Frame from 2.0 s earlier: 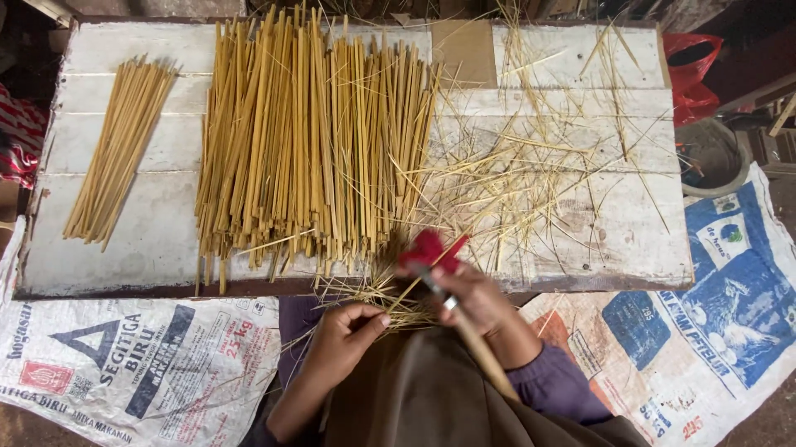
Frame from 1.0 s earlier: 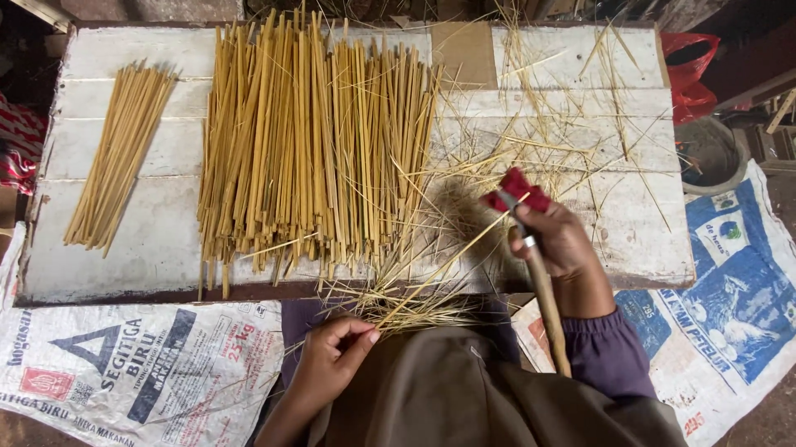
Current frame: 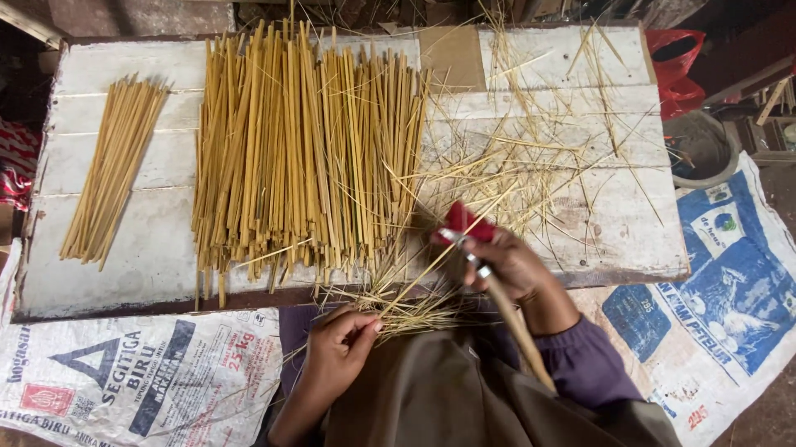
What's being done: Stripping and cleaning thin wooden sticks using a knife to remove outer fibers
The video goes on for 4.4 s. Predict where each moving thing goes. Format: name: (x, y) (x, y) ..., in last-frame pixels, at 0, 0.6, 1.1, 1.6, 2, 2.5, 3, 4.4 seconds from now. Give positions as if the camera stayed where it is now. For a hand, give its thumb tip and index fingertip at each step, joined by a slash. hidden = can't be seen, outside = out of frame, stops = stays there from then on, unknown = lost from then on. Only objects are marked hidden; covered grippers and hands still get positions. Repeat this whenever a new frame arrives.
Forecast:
wooden-handled knife: (505, 308) (511, 299) (459, 327) (453, 331) (455, 334) (492, 296) (477, 311) (331, 232)
red cloth: (465, 223) (474, 214) (412, 248) (403, 253) (403, 264) (457, 212) (441, 225) (247, 136)
thin wooden stick: (448, 251) (440, 258) (415, 262) (389, 286) (395, 295) (412, 277) (421, 258) (156, 189)
left hand: (378, 325)/(378, 324) (370, 330)/(370, 327) (375, 313)/(374, 305) (376, 313)/(378, 294) (387, 313)/(392, 308) (384, 316)/(385, 312) (362, 338)/(367, 335) (144, 265)/(146, 263)
right hand: (465, 243)/(443, 221) (476, 239)/(466, 234) (414, 278)/(405, 275) (404, 285)/(401, 287) (409, 294)/(387, 279) (459, 236)/(446, 226) (440, 248)/(427, 199) (253, 165)/(240, 153)

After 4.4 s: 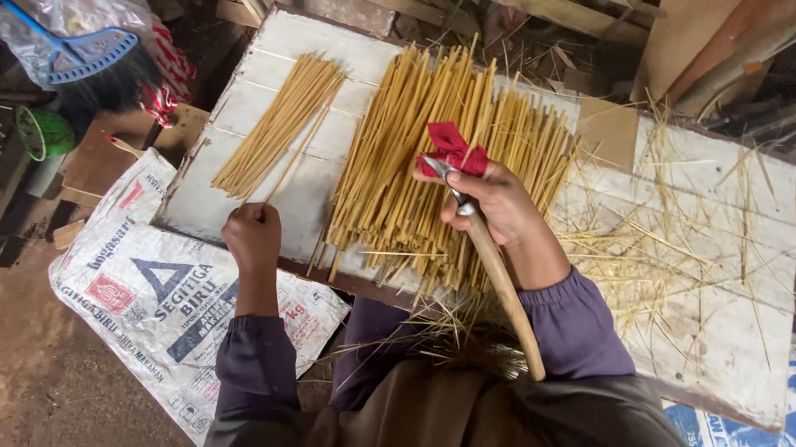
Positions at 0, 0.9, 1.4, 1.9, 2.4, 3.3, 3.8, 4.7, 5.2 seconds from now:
wooden-handled knife: (491, 261) (598, 377) (606, 398) (601, 401) (531, 406) (580, 407) (563, 406) (554, 402) (581, 399)
red cloth: (453, 150) (606, 280) (609, 305) (600, 304) (509, 315) (546, 306) (534, 309) (525, 308) (553, 301)
thin wooden stick: hidden hidden hidden (530, 223) (552, 300) (562, 310) (551, 307) (536, 310) (545, 315)
left hand: (263, 214)/(264, 213) (414, 208)/(398, 180) (486, 236)/(476, 236) (484, 286)/(483, 287) (486, 344)/(490, 342) (506, 354)/(506, 339) (490, 362)/(491, 355) (478, 355)/(483, 352) (484, 361)/(485, 350)
right hand: (446, 176)/(437, 162) (596, 302)/(587, 281) (599, 329)/(593, 309) (592, 328)/(582, 304) (497, 348)/(484, 338) (540, 336)/(533, 350) (530, 336)/(516, 325) (522, 332)/(498, 312) (549, 325)/(540, 319)

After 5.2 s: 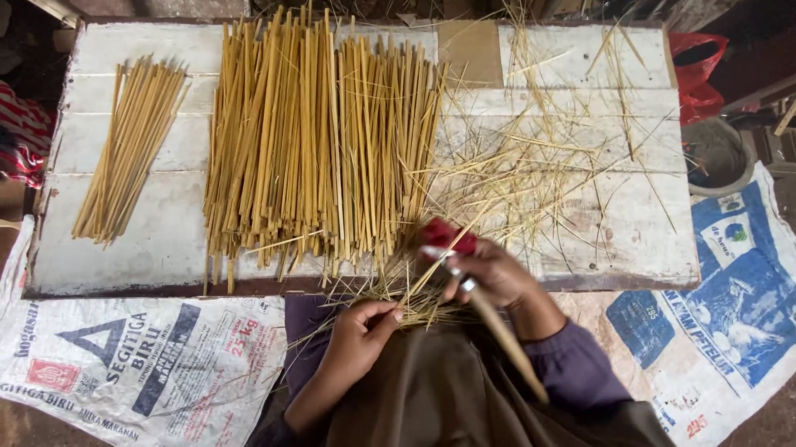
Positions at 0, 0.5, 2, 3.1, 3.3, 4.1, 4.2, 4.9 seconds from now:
wooden-handled knife: (493, 320) (465, 335) (530, 292) (475, 324) (479, 321) (502, 300) (468, 326) (456, 341)
red cloth: (446, 237) (424, 258) (513, 188) (446, 235) (439, 238) (478, 217) (431, 247) (416, 272)
thin wooden stick: (445, 253) (433, 243) (435, 256) (434, 254) (434, 253) (423, 268) (410, 281) (404, 294)
left hand: (401, 317)/(403, 306) (391, 307)/(394, 298) (383, 314)/(383, 309) (386, 299)/(385, 294) (384, 301)/(383, 293) (385, 309)/(377, 286) (398, 305)/(399, 286) (398, 305)/(400, 303)
right hand: (449, 262)/(441, 259) (423, 288)/(415, 282) (508, 209)/(491, 184) (437, 271)/(441, 283) (437, 264)/(422, 256) (470, 241)/(454, 227) (428, 277)/(412, 265) (414, 304)/(413, 302)

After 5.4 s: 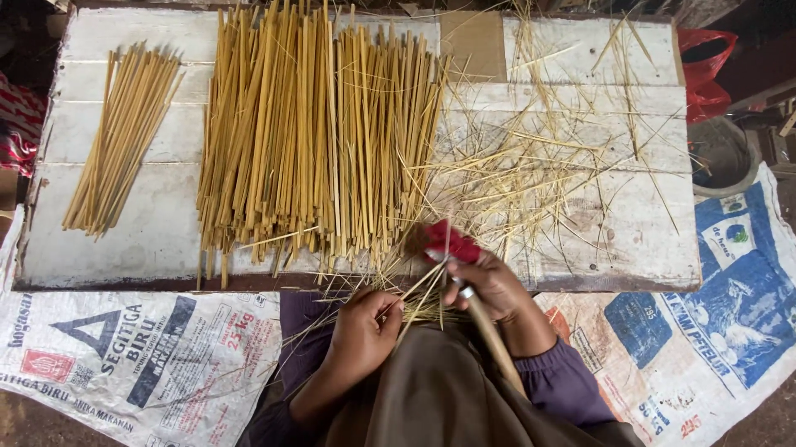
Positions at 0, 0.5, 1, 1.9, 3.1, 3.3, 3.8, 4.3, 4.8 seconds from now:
wooden-handled knife: (483, 323) (530, 317) (522, 317) (555, 347) (643, 323) (615, 314) (486, 328) (504, 319) (546, 296)
red cloth: (450, 242) (522, 228) (510, 233) (555, 257) (686, 241) (644, 233) (453, 239) (477, 228) (527, 187)
thin wooden stick: (404, 296) (380, 230) (427, 278) (474, 290) (599, 237) (557, 233) (434, 263) (427, 283) (423, 289)
bunch of wood shavings: (417, 305) (417, 305) (419, 313) (452, 310) outside outside (465, 21) stops
left hand: (398, 306)/(398, 305) (379, 241)/(388, 226) (416, 324)/(393, 285) (434, 336)/(420, 317) (498, 36)/outside (492, 53)/outside (415, 285)/(421, 272) (409, 304)/(413, 295) (403, 313)/(405, 305)
right hand: (449, 269)/(430, 257) (522, 256)/(511, 228) (507, 259)/(501, 250) (553, 283)/(546, 275) (678, 261)/(663, 239) (634, 251)/(629, 238) (442, 272)/(428, 266) (474, 252)/(448, 238) (520, 204)/(513, 170)

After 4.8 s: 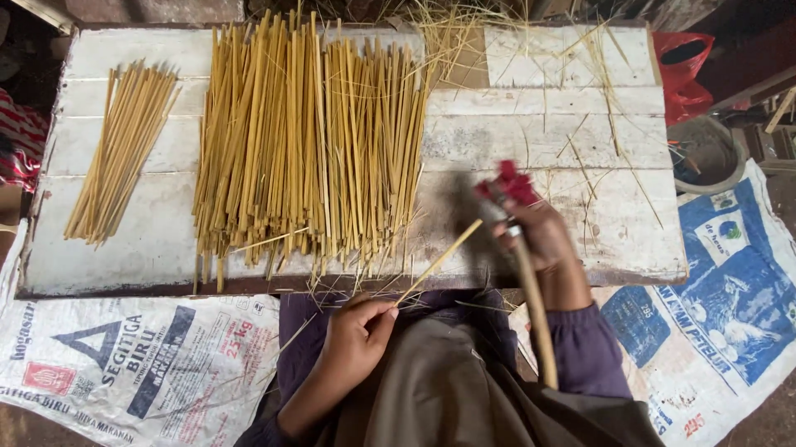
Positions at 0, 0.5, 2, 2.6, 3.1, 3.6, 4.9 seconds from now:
wooden-handled knife: (532, 292) (525, 287) (464, 334) (511, 286) (493, 290) (512, 292) (441, 328)
red cloth: (510, 187) (503, 189) (413, 259) (485, 189) (464, 205) (486, 197) (400, 256)
thin wooden stick: (413, 288) (412, 287) (407, 283) (404, 288) (399, 292) (395, 290) (382, 286)
left hand: (394, 312)/(396, 304) (395, 309)/(399, 306) (391, 309)/(398, 296) (386, 316)/(395, 306) (382, 316)/(392, 307) (375, 316)/(377, 310) (373, 299)/(370, 303)
right hand: (504, 204)/(497, 172) (501, 209)/(485, 191) (416, 286)/(404, 274) (480, 215)/(464, 188) (464, 223)/(447, 210) (483, 225)/(477, 180) (401, 280)/(384, 261)

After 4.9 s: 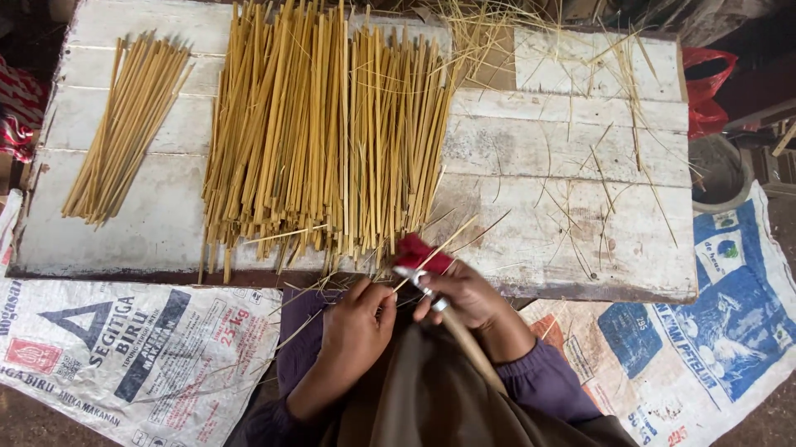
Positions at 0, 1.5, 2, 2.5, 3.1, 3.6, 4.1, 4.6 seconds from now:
wooden-handled knife: (458, 332) (449, 335) (450, 336) (450, 333) (455, 320) (471, 312) (503, 303) (502, 307)
red cloth: (420, 255) (412, 268) (413, 267) (413, 262) (423, 248) (443, 237) (483, 218) (481, 224)
thin wooden stick: (400, 284) (403, 287) (401, 286) (393, 286) (381, 296) (364, 308) (357, 318) (360, 317)
left hand: (391, 297)/(387, 301) (395, 299)/(393, 306) (389, 300)/(386, 301) (388, 291)/(384, 295) (392, 292)/(394, 285) (393, 294)/(392, 294) stops
right hand: (421, 280)/(402, 258) (412, 297)/(401, 295) (413, 298)/(406, 299) (413, 294)/(400, 248) (417, 278)/(408, 267) (440, 264)/(432, 220) (479, 242)/(470, 215) (474, 252)/(459, 227)

